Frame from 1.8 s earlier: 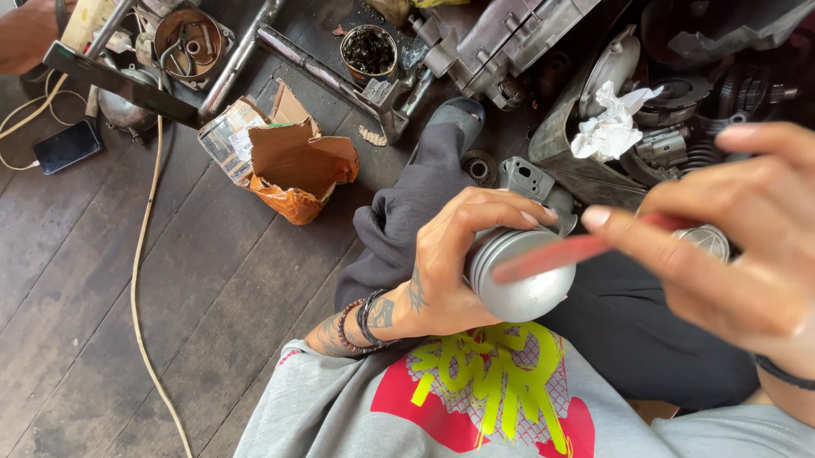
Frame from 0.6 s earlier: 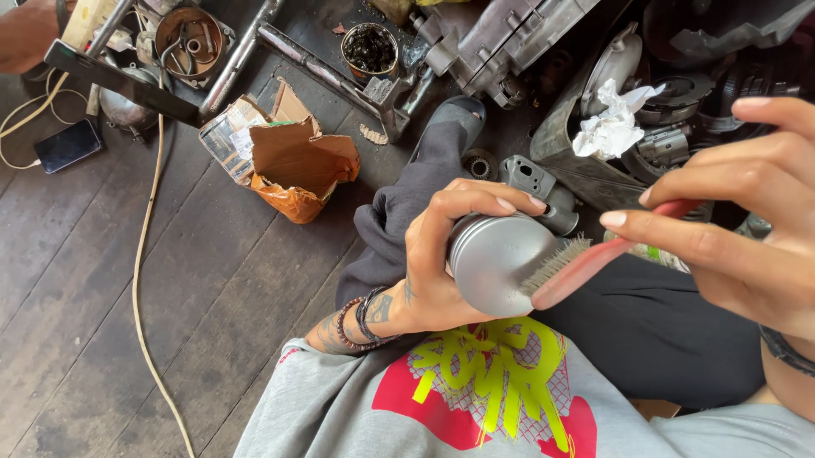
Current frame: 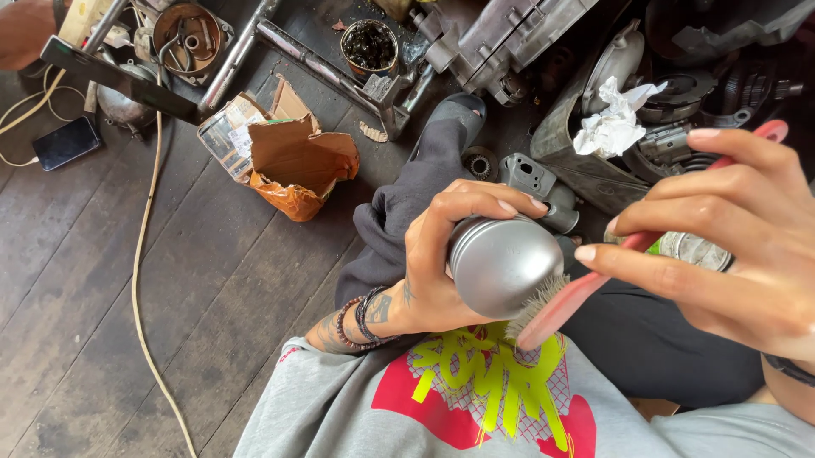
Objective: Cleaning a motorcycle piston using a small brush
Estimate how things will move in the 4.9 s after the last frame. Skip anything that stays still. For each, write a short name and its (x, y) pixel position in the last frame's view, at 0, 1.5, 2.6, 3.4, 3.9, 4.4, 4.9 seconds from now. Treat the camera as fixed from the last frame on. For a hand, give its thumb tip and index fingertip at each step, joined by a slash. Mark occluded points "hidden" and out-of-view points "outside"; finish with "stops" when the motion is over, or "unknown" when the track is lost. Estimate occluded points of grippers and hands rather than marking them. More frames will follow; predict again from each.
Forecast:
small red-handled brush: (643, 238) (623, 300) (629, 259) (661, 228) (667, 232) (650, 238) (635, 199)
left hand: (543, 287)/(504, 212) (551, 288)/(508, 213) (558, 280)/(511, 214) (542, 293)/(510, 216) (543, 289)/(512, 214) (555, 286)/(516, 220) (557, 286)/(520, 220)
right hand: (628, 261)/(589, 252) (627, 310)/(587, 294) (645, 268)/(604, 250) (667, 244)/(613, 240) (662, 240)/(616, 243) (643, 245)/(590, 244) (644, 186)/(604, 192)

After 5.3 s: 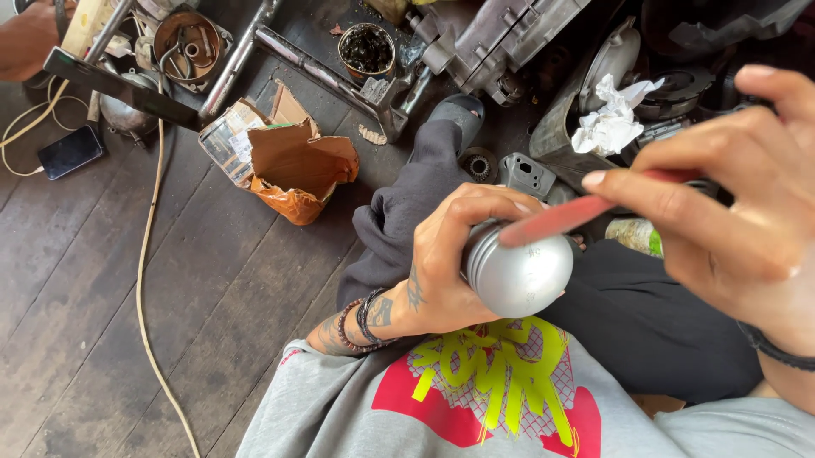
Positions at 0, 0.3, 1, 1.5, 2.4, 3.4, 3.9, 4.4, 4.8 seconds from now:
silver motorcycle piston: (517, 266) (520, 263) (517, 263) (490, 258) (457, 243) (431, 248) (432, 255) (433, 262) (434, 256)
small red-handled brush: (630, 192) (634, 203) (637, 217) (617, 251) (608, 190) (564, 247) (581, 225) (581, 253) (582, 252)
left hand: (550, 271)/(517, 213) (555, 263)/(524, 208) (556, 259)/(522, 207) (534, 279)/(482, 201) (507, 275)/(435, 186) (405, 241)/(441, 180) (407, 247)/(444, 188) (417, 271)/(447, 202) (423, 264)/(445, 193)
right hand: (642, 179)/(596, 186) (638, 194)/(594, 193) (656, 222)/(595, 208) (609, 261)/(573, 249) (601, 216)/(583, 178) (572, 265)/(531, 251) (586, 245)/(530, 226) (588, 273)/(543, 255) (589, 271)/(550, 253)

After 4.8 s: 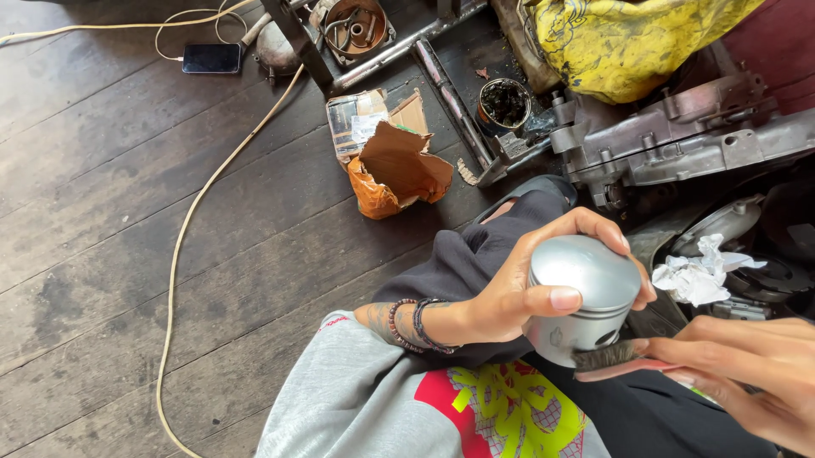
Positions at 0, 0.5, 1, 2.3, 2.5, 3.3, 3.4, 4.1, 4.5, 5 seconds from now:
silver motorcycle piston: (581, 298) (582, 297) (568, 287) (574, 251) (582, 277) (583, 280) (590, 287) (597, 302) stops
small red-handled brush: (678, 364) (668, 366) (660, 355) (687, 330) (696, 339) (708, 328) (716, 338) (703, 348) (691, 351) (709, 362)
left hand: (574, 300)/(615, 251) (578, 306)/(617, 254) (558, 274)/(601, 234) (562, 298)/(551, 183) (566, 328)/(563, 203) (579, 337)/(577, 219) (584, 349)/(584, 227) (588, 366)/(587, 249) (585, 357)/(580, 240) (585, 358)/(585, 241)
right hand: (674, 385)/(645, 350) (663, 382)/(638, 354) (641, 366)/(634, 340) (716, 345)/(703, 332) (717, 344)/(698, 328) (795, 353)/(772, 324) (778, 375)/(777, 346) (773, 396)/(724, 344) (721, 382)/(708, 345) (758, 384)/(713, 384)

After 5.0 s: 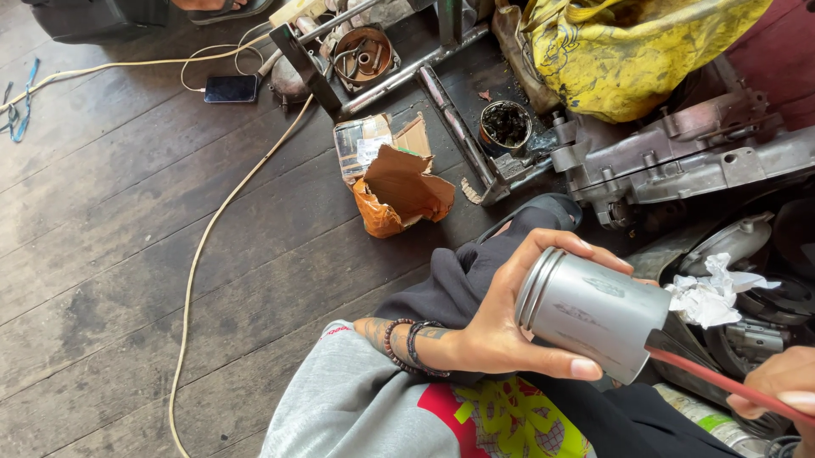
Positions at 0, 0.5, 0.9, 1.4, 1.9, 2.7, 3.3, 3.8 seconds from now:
silver motorcycle piston: (592, 314) (582, 307) (608, 335) (598, 323) (596, 322) (592, 310) (588, 304) (572, 287)
small red-handled brush: (726, 384) (720, 373) (721, 399) (719, 401) (718, 403) (730, 392) (716, 389) (710, 385)
left hand: (585, 373)/(585, 257) (579, 366)/(576, 251) (599, 398)/(601, 284) (589, 388)/(591, 273) (587, 386)/(590, 270) (588, 368)/(587, 256) (584, 361)/(584, 249) (573, 345)/(564, 234)
right hand: (777, 408)/(732, 408) (796, 411)/(767, 376) (800, 457)/(757, 400) unknown

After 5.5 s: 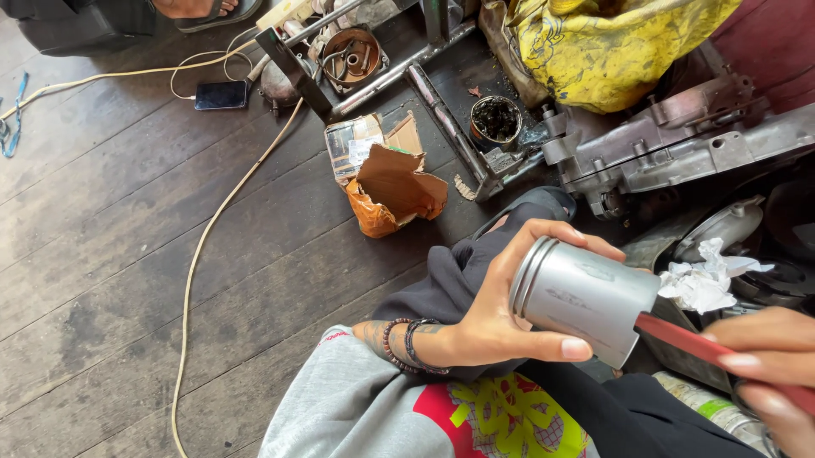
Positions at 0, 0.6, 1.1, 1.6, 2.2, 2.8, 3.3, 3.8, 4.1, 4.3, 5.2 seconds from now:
silver motorcycle piston: (585, 300) (587, 298) (581, 292) (556, 266) (555, 272) (552, 273) (553, 278) (565, 288) (583, 307) (606, 319) (617, 327)
small red-handled brush: (713, 352) (728, 367) (727, 356) (709, 332) (714, 305) (703, 308) (697, 339) (730, 313) (734, 339) (712, 336) (765, 330)
left hand: (579, 352)/(581, 246) (581, 349)/(582, 243) (576, 341)/(574, 235) (554, 311)/(545, 213) (554, 318)/(543, 212) (545, 312)/(542, 216) (544, 316)/(548, 218) (552, 326)/(564, 226) (575, 351)/(591, 250) (604, 368)/(615, 268) (607, 385)/(623, 276)
right hand: (749, 396)/(734, 365) outside/(729, 226) (772, 378)/(753, 406) (736, 365)/(749, 337) (726, 311)/(731, 302) (721, 314)/(706, 303) (710, 342)/(690, 335) (746, 321)/(736, 302) (746, 331)/(763, 323) (700, 344)/(735, 321) (739, 332)/(791, 323)

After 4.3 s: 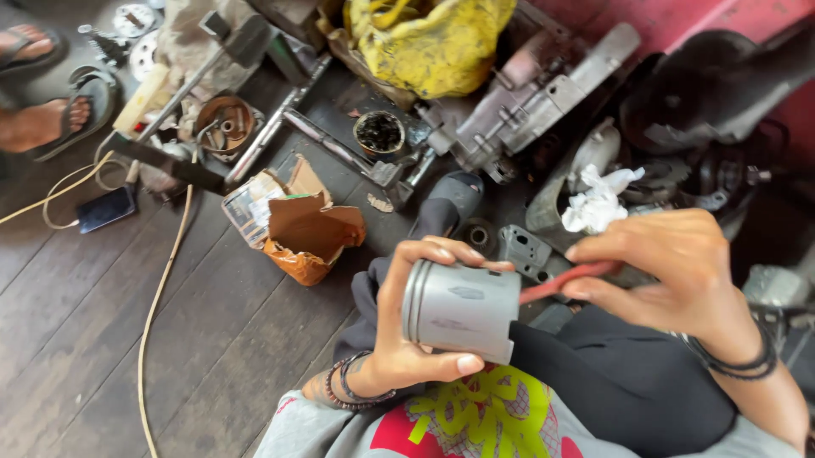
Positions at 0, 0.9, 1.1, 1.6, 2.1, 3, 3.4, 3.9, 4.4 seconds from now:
silver motorcycle piston: (461, 310) (484, 308) (489, 320) (485, 318) (495, 320) (484, 312) (483, 312) (491, 321) (492, 321)
small red-handled brush: (573, 275) (605, 254) (600, 254) (634, 246) (605, 276) (612, 287) (675, 274) (678, 270) (627, 296)
left hand: (475, 357)/(453, 261) (492, 366)/(475, 258) (493, 375)/(481, 268) (489, 373)/(481, 269) (504, 378)/(490, 271) (495, 368)/(472, 262) (495, 368)/(474, 264) (503, 378)/(483, 274) (504, 376)/(485, 275)
right hand: (569, 285)/(582, 255) (589, 264)/(619, 240) (581, 265)/(610, 235) (614, 249)/(656, 221) (578, 281)/(620, 254) (630, 306)/(605, 277) (760, 262)/(732, 247) (746, 244)/(727, 238) (650, 314)/(630, 284)

